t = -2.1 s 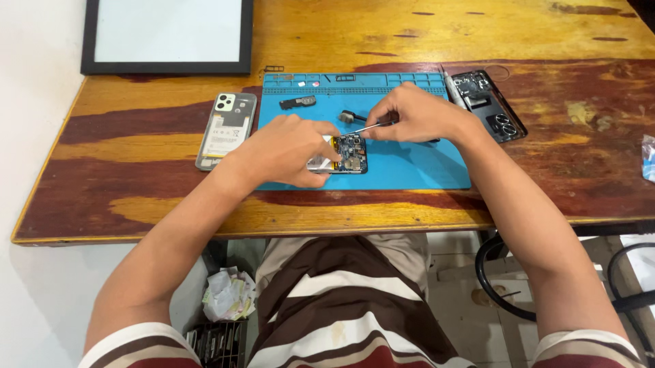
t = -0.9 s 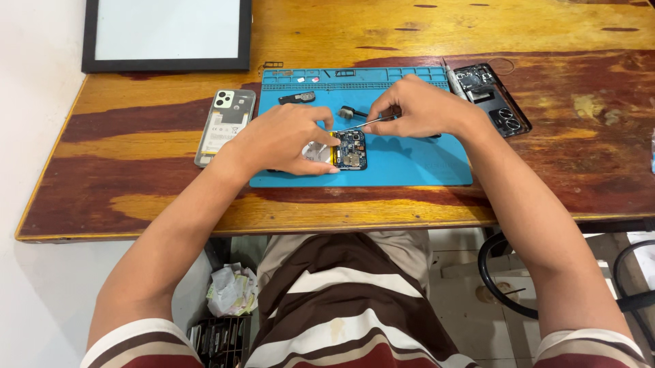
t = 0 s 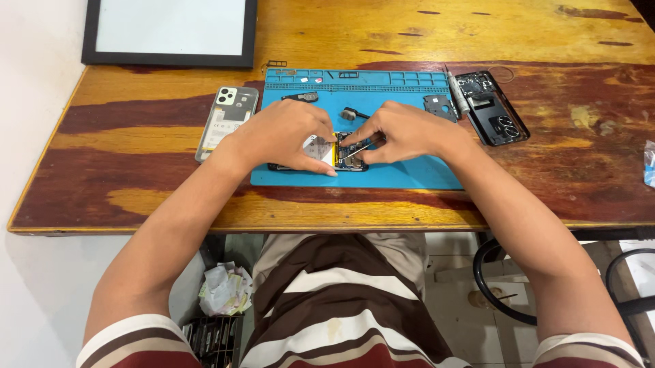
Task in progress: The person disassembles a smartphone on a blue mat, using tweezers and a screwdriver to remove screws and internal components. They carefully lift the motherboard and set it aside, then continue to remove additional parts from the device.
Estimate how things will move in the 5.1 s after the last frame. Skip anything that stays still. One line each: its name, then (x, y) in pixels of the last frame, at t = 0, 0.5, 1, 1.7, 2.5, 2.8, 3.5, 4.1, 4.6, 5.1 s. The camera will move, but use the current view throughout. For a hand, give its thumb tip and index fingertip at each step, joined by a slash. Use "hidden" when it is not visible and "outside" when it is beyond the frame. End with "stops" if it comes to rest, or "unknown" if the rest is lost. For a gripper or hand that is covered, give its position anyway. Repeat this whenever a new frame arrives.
thin metal pry tool: (368, 146) (368, 143) (358, 151) (377, 122) (372, 130) (367, 149) (372, 152) (369, 163) stops
left hand: (332, 178)/(329, 140) (329, 175)/(324, 143) (319, 183)/(328, 140) (328, 185)/(334, 142) (337, 170)/(327, 145) (334, 178)/(327, 142) (320, 181)/(328, 144) (332, 183)/(335, 158) (330, 179)/(335, 161) (333, 179)/(334, 163)
right hand: (367, 159)/(346, 146) (360, 161)/(346, 145) (351, 165)/(350, 155) (381, 134)/(368, 125) (372, 143)/(363, 133) (369, 164)/(343, 142) (370, 170)/(347, 151) (374, 178)/(350, 168) (373, 179)/(348, 165) (374, 178)/(348, 164)

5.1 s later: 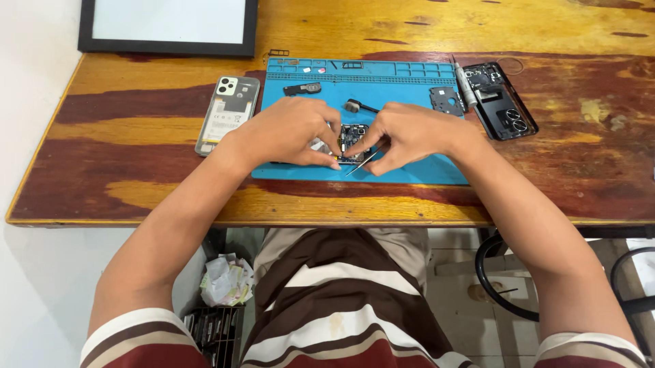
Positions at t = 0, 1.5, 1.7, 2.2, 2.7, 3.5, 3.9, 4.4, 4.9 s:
thin metal pry tool: (372, 156) (363, 168) (357, 174) (380, 135) (380, 134) (380, 133) (383, 128) (392, 121) (384, 129)
left hand: (334, 172)/(335, 156) (331, 172)/(332, 157) (332, 171)/(330, 155) (335, 169)/(329, 155) (336, 170)/(338, 155) (336, 174)/(336, 154) (335, 173)/(338, 147) (337, 169)/(336, 135) (340, 172)/(339, 129)
right hand: (375, 172)/(349, 157) (364, 185)/(349, 162) (359, 196)/(362, 169) (376, 155)/(361, 142) (381, 147)/(368, 138) (377, 150)/(364, 139) (383, 140)/(370, 131) (387, 135)/(378, 120) (385, 146)/(365, 128)

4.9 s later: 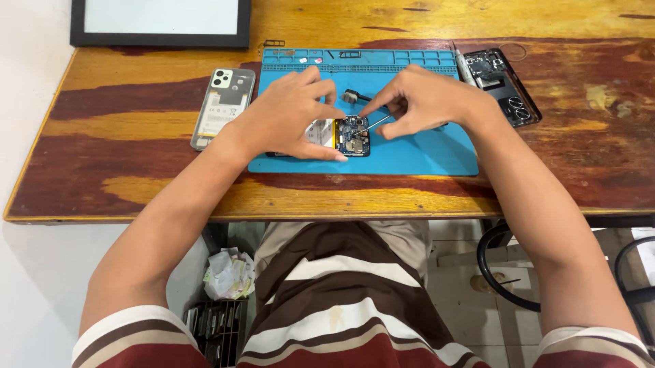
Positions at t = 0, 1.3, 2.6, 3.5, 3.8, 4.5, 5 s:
opened smartphone with exposed battery: (320, 136) (320, 137) (331, 135) (341, 80) (332, 72) (324, 85) (321, 88)
thin metal pry tool: (386, 119) (380, 131) (385, 124) (390, 62) (433, 40) (450, 52) (395, 73)
left hand: (341, 164)/(340, 120) (313, 163)/(323, 116) (329, 167)/(320, 110) (324, 67)/(356, 61) (321, 63)/(346, 55) (320, 97)/(346, 85) (317, 113)/(343, 87)
right hand: (387, 136)/(367, 118) (374, 163)/(365, 116) (382, 156)/(376, 113) (372, 77)/(372, 84) (417, 37)/(422, 34) (433, 52)/(442, 52) (372, 77)/(375, 66)

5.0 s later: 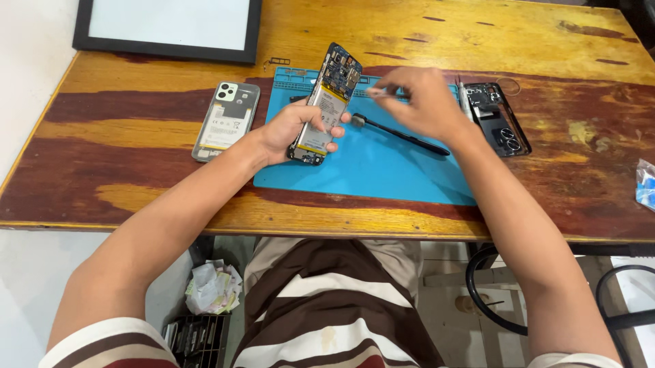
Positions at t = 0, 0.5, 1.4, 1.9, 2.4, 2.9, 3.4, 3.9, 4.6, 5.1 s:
opened smartphone with exposed battery: (325, 104) (331, 106) (318, 104) (315, 109) (321, 111) (321, 107) (313, 107) (316, 137) (332, 156) (338, 161)
thin metal pry tool: (395, 95) (363, 98) (372, 92) (367, 89) (368, 79) (365, 75) (356, 113) (372, 84) (374, 101) (372, 121)
left hand: (320, 127)/(346, 105) (336, 136)/(342, 81) (328, 90)/(335, 94) (332, 74)/(338, 82) (338, 80)/(339, 86) (339, 87)/(341, 82) (325, 106)/(325, 84) (310, 152)/(325, 112) (317, 164)/(338, 136) (319, 157)/(332, 138)
right hand: (374, 97)/(377, 87) (361, 104)/(362, 100) (359, 97)/(364, 73) (351, 98)/(344, 92) (348, 89)/(360, 108) (355, 84)/(352, 95) (352, 117)/(353, 117) (372, 89)/(375, 97) (376, 90)/(371, 101) (378, 116)/(368, 117)

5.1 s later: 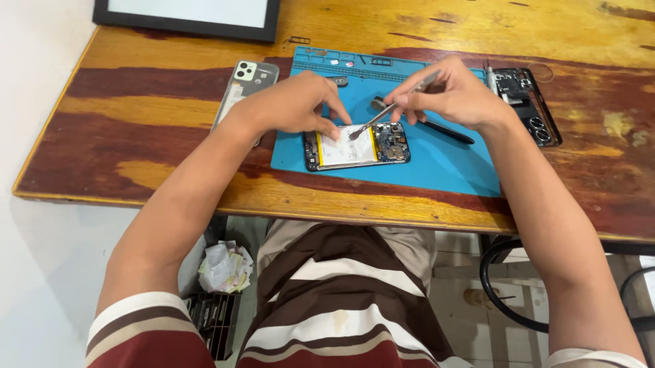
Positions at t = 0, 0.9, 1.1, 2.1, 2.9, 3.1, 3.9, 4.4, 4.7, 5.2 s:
thin metal pry tool: (394, 105) (386, 129) (384, 136) (398, 129) (404, 134) (409, 136) (404, 140) (403, 143) (402, 143) (394, 122)
left hand: (337, 142)/(351, 122) (343, 160)/(371, 126) (357, 155)/(377, 120) (359, 157)/(379, 113) (338, 159)/(361, 121) (326, 163)/(363, 127) stops
right hand: (401, 100)/(390, 101) (398, 151)/(380, 130) (406, 154)/(387, 136) (409, 160)/(391, 117) (407, 137)/(410, 142) (412, 141)/(416, 143) (407, 145)/(417, 149) (401, 147)/(413, 154) (400, 148)/(414, 156) (391, 106)/(391, 113)

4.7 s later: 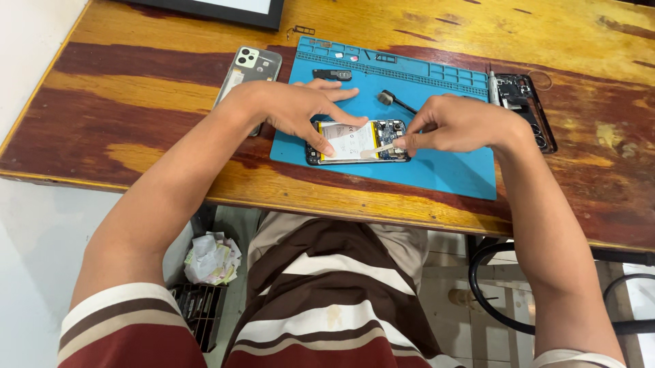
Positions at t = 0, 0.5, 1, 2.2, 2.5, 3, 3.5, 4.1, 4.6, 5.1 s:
thin metal pry tool: (400, 143) (395, 122) (386, 101) (484, 43) (466, 61) (442, 52) (337, 70) (336, 79) stops
small black speaker module: (332, 75) (332, 75) (332, 75) (332, 75) (334, 76) (336, 88) (321, 79) stops
left hand: (324, 160)/(364, 127) (326, 160)/(364, 126) (325, 160)/(363, 126) (319, 81)/(318, 59) (320, 83)/(318, 69) (318, 115)/(320, 102) (305, 122)/(300, 101) stops
right hand: (398, 148)/(410, 156) (393, 105)/(392, 113) (377, 107)/(373, 117) (477, 46)/(476, 53) (449, 69)/(461, 67) (435, 57)/(438, 55) (326, 75)/(330, 78) (327, 87)/(328, 87) (330, 83)/(329, 85) (331, 81)/(330, 84)

